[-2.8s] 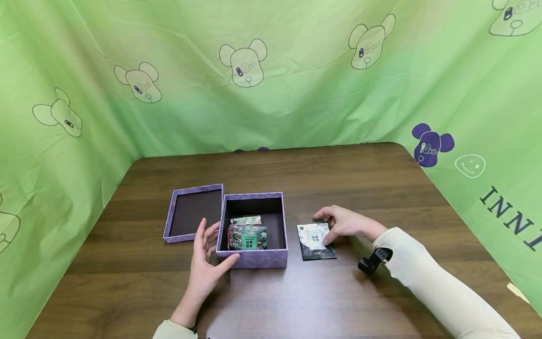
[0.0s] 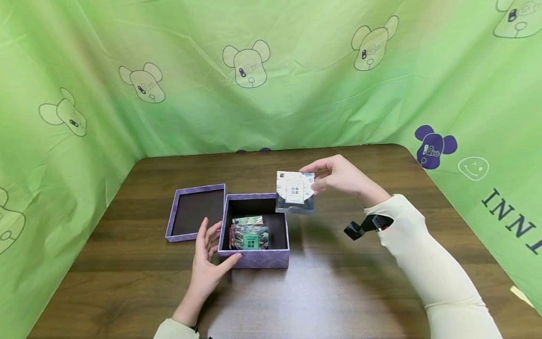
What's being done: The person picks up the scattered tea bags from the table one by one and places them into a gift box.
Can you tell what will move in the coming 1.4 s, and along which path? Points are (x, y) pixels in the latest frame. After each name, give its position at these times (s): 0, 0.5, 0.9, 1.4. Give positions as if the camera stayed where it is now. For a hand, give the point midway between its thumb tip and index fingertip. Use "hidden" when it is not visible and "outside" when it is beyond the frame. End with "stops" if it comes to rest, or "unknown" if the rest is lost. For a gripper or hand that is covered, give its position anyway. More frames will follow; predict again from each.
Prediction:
white patterned tea bag: (295, 191) (262, 205) (249, 217) hidden
right hand: (322, 181) (289, 193) (276, 206) unknown

